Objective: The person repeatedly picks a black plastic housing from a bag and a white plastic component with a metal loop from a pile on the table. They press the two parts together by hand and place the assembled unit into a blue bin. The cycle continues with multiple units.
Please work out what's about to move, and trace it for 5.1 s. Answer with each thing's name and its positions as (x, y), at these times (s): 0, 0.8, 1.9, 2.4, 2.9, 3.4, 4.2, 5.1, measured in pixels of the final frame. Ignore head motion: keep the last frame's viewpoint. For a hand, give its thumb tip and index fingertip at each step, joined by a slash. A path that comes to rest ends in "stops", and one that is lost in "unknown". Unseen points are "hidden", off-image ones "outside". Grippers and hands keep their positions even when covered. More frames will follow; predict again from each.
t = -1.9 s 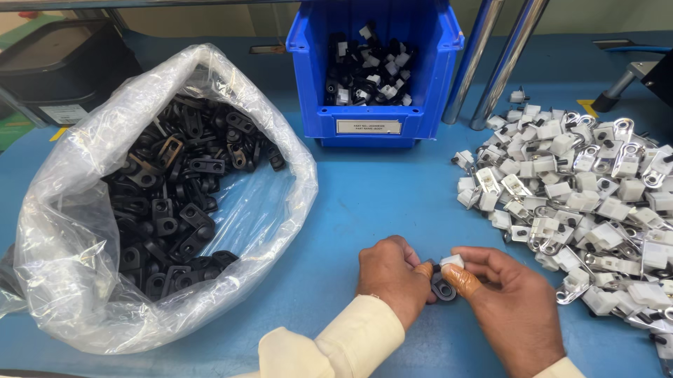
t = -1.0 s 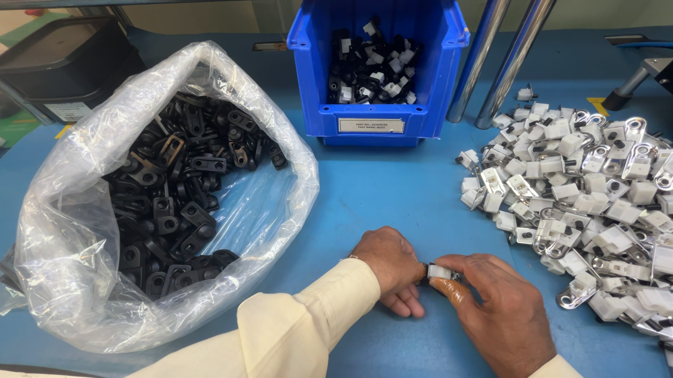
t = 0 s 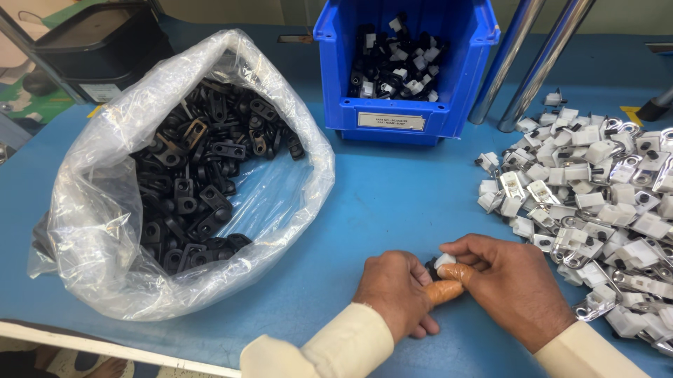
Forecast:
black plastic housing: (434, 270) (444, 284) (412, 264) (425, 274) (429, 276) (433, 273) (435, 275) (438, 268)
white component with metal loop: (445, 262) (439, 260) (422, 262) (429, 270) (434, 272) (435, 269) (430, 271) (436, 263)
left hand: (434, 293)/(426, 290) (440, 277)/(427, 287) (441, 278)/(426, 252) (438, 283)/(428, 255) (444, 288)/(431, 261) (446, 285)/(441, 256) (440, 287)/(435, 260) (443, 279)/(438, 252)
right hand: (445, 267)/(445, 248) (443, 264)/(440, 244) (424, 255)/(426, 258) (444, 255)/(446, 276) (446, 260)/(446, 279) (450, 264)/(446, 281) (451, 281)/(445, 275) (472, 260)/(454, 287)

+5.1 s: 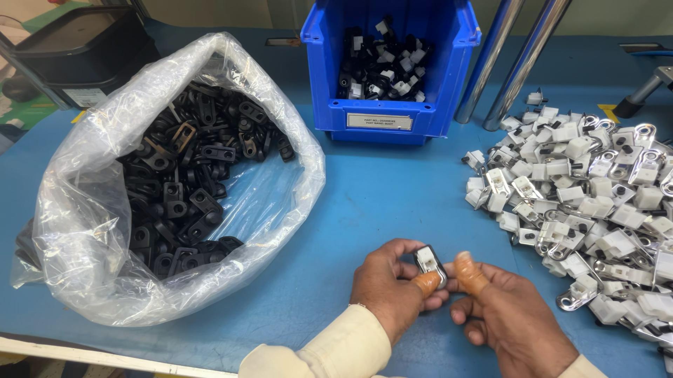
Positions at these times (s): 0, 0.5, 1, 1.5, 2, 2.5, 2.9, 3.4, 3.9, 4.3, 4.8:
black plastic housing: (429, 266) (428, 261) (423, 265) (428, 261) (421, 264) (435, 262) (439, 258) (451, 247) (452, 249) (443, 247) (434, 246)
white component with metal loop: (427, 260) (425, 257) (424, 260) (426, 256) (423, 261) (438, 262) (438, 260) (451, 246) (454, 248) (443, 244) (435, 246)
left hand: (435, 276)/(429, 250) (436, 271)/(421, 248) (438, 272)/(422, 249) (439, 270)/(420, 252) (439, 268)/(419, 255) (436, 266)/(435, 262) (445, 262)/(438, 260) (450, 255)/(453, 259) (448, 249)/(451, 258) (440, 243)/(444, 259) (428, 251)/(428, 254)
right hand: (463, 257)/(445, 284) (461, 256)/(442, 286) (461, 258)/(449, 289) (459, 260)/(448, 282) (451, 260)/(446, 274) (462, 242)/(447, 259) (459, 252)/(451, 261) (467, 239)/(457, 264) (473, 241)/(459, 267) (461, 259)/(445, 262) (456, 273)/(451, 267)

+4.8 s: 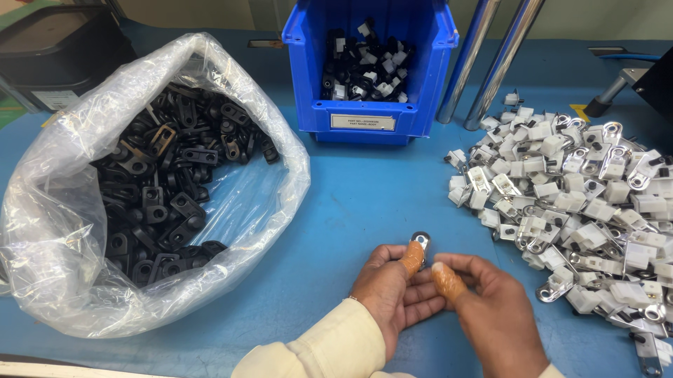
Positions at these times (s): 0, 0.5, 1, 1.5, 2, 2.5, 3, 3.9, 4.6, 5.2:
black plastic housing: (420, 245) (429, 245) (430, 254) (421, 256) (400, 258) (367, 61) hidden hidden hidden hidden
white component with metal loop: (421, 245) (429, 243) (431, 255) (424, 254) (408, 255) (360, 59) hidden hidden hidden hidden
black plastic housing: hidden hidden hidden hidden hidden hidden hidden (391, 258) (390, 263) (407, 266)
white component with metal loop: hidden hidden hidden hidden hidden hidden hidden (466, 276) (469, 258) (437, 252)
left hand: (414, 249)/(414, 253) (425, 252)/(422, 255) (421, 254)/(427, 262) (423, 268)/(418, 248) (401, 269)/(398, 253) (226, 174)/(225, 164) (211, 161)/(217, 145) (386, 250)/(384, 243) (388, 255)/(379, 246) (402, 257)/(390, 254)
right hand: (442, 270)/(437, 265) (439, 262)/(431, 268) (457, 257)/(455, 234) (448, 256)/(440, 244) (431, 258)/(421, 251) (427, 120)/(425, 105) (617, 278)/(626, 266) (456, 280)/(462, 254) (460, 271)/(469, 246) (436, 262)/(443, 239)

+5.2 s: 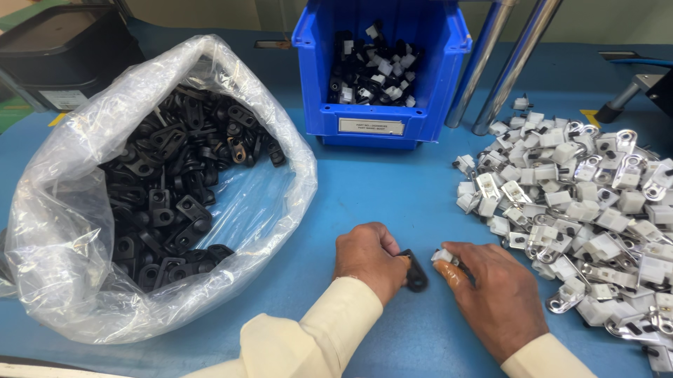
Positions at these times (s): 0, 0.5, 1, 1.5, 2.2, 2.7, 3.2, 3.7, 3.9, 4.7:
black plastic housing: (412, 271) (432, 275) (431, 275) (414, 267) (426, 278) (425, 279) (417, 277) (417, 275) (414, 267) (418, 269)
white component with metal loop: (443, 257) (444, 258) (438, 259) (429, 266) (426, 258) (423, 256) (417, 256) (419, 263) stops
left hand: (407, 262)/(395, 259) (428, 268)/(409, 263) (429, 273)/(410, 275) (412, 268)/(409, 281) (414, 278)/(408, 276) (423, 271)/(408, 285) (412, 267)/(401, 274) (410, 275)/(409, 262) (417, 273)/(408, 261) (418, 265)/(415, 272)
right hand: (442, 267)/(449, 245) (440, 263)/(447, 252) (438, 265)/(442, 248) (428, 272)/(433, 253) (423, 264)/(421, 243) (426, 256)/(419, 246) (421, 256)/(419, 246) (418, 251)/(423, 259) stops

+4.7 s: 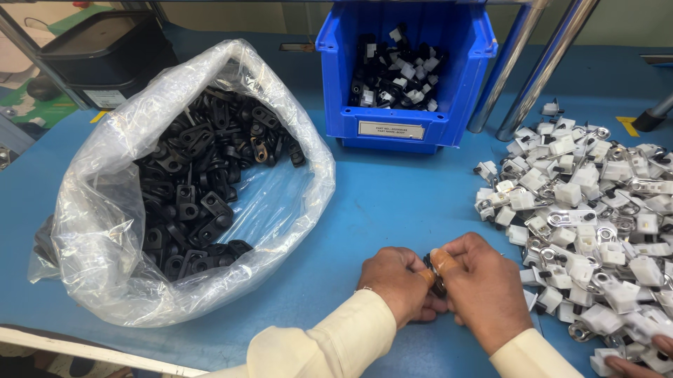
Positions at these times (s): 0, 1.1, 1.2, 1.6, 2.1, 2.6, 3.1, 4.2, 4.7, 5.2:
black plastic housing: (434, 274) (433, 264) (423, 257) (427, 255) (431, 259) (437, 251) (431, 256) (439, 248) (423, 238) (424, 248)
white component with metal loop: (439, 269) (431, 261) (421, 256) (424, 251) (427, 255) (433, 247) (446, 267) (440, 246) (424, 234) (424, 249)
left hand: (434, 271)/(431, 278) (436, 277)/(430, 248) (434, 271)/(426, 245) (433, 268)/(422, 240) (440, 269)/(418, 244) (442, 261)/(426, 238) (444, 261)/(424, 243) (438, 263)/(430, 259) (424, 238)/(418, 247) (433, 260)/(420, 245)
right hand: (432, 253)/(443, 263) (452, 269)/(441, 264) (446, 263)/(444, 259) (452, 266)/(445, 273) (458, 260)/(446, 270) (466, 247)/(452, 260) (461, 262)/(453, 267) (458, 243)/(447, 257) (447, 250)/(426, 251) (447, 251)/(439, 236)

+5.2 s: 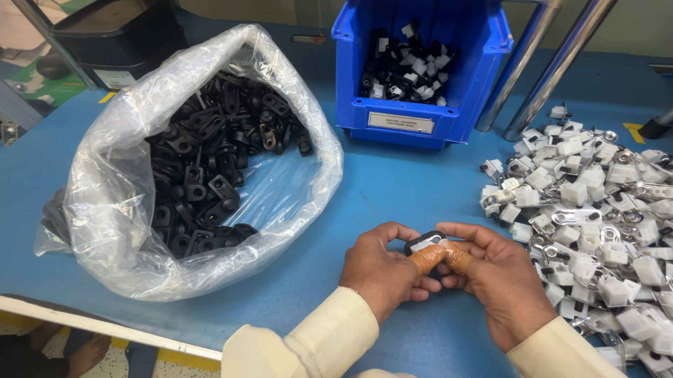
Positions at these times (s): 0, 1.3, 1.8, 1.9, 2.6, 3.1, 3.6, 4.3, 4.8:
black plastic housing: (425, 245) hidden (443, 99) stops
black plastic housing: hidden hidden hidden (302, 172) (285, 168) (354, 225) (372, 264) (391, 276) (417, 270)
white component with metal loop: (490, 255) (490, 255) (465, 264) (441, 274) (408, 261) (393, 263) (413, 255) (437, 247) (431, 253)
left hand: (434, 256)/(421, 241) (278, 180)/(276, 176) (303, 155)/(309, 143) (297, 177)/(296, 166) (284, 169)/(285, 160) (352, 215)/(348, 209) (371, 249)/(369, 249) (383, 262)/(367, 258) (412, 257)/(390, 277)
right hand: (448, 248)/(440, 234) (473, 175)/(467, 170) (457, 281)/(458, 247) (438, 293)/(432, 245) (425, 264)/(423, 249) (382, 295)/(387, 261) (409, 274)/(408, 243) (431, 255)/(442, 242) (423, 260)/(430, 250)

